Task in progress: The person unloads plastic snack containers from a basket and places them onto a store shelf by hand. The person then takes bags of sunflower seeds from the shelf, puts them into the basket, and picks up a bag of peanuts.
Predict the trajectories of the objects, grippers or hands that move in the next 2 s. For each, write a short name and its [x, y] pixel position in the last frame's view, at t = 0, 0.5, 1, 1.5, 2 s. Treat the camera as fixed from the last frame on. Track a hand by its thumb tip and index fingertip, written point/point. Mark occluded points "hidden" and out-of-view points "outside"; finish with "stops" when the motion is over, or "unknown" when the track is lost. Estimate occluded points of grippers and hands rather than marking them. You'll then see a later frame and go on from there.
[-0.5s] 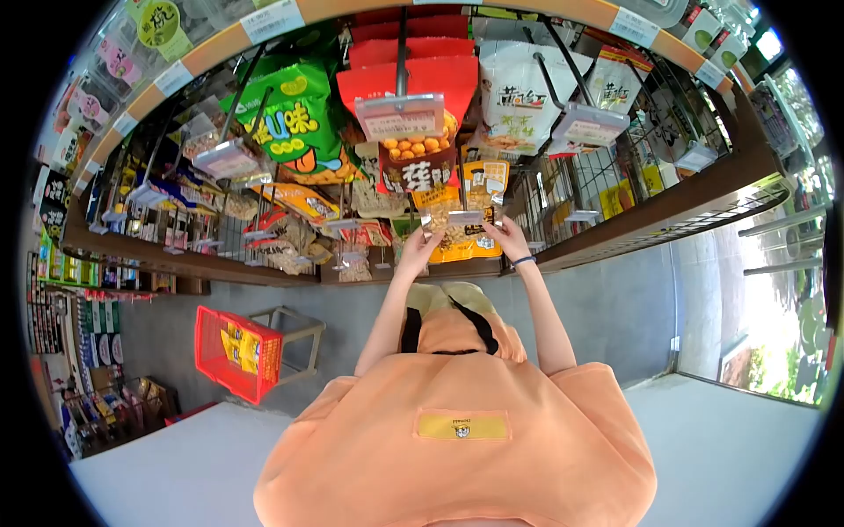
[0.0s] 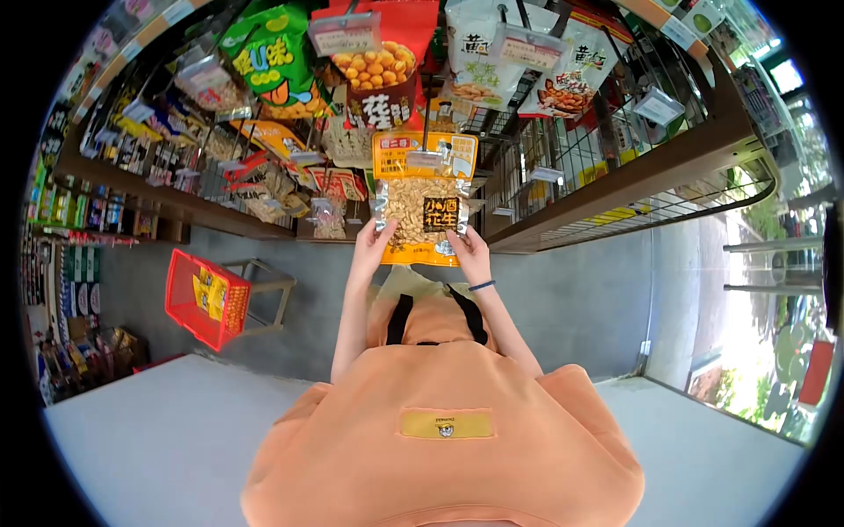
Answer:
orange bag of peanuts: [423, 199] [421, 239] [350, 292] [259, 327] [225, 365]
left hand: [393, 225]/[394, 220] [389, 271]/[392, 263] [339, 330]/[338, 321] [266, 357]/[263, 350] [234, 387]/[234, 384]
right hand: [449, 235]/[449, 227] [448, 278]/[447, 267] [388, 316]/[387, 302] [289, 334]/[287, 322] [243, 363]/[244, 356]

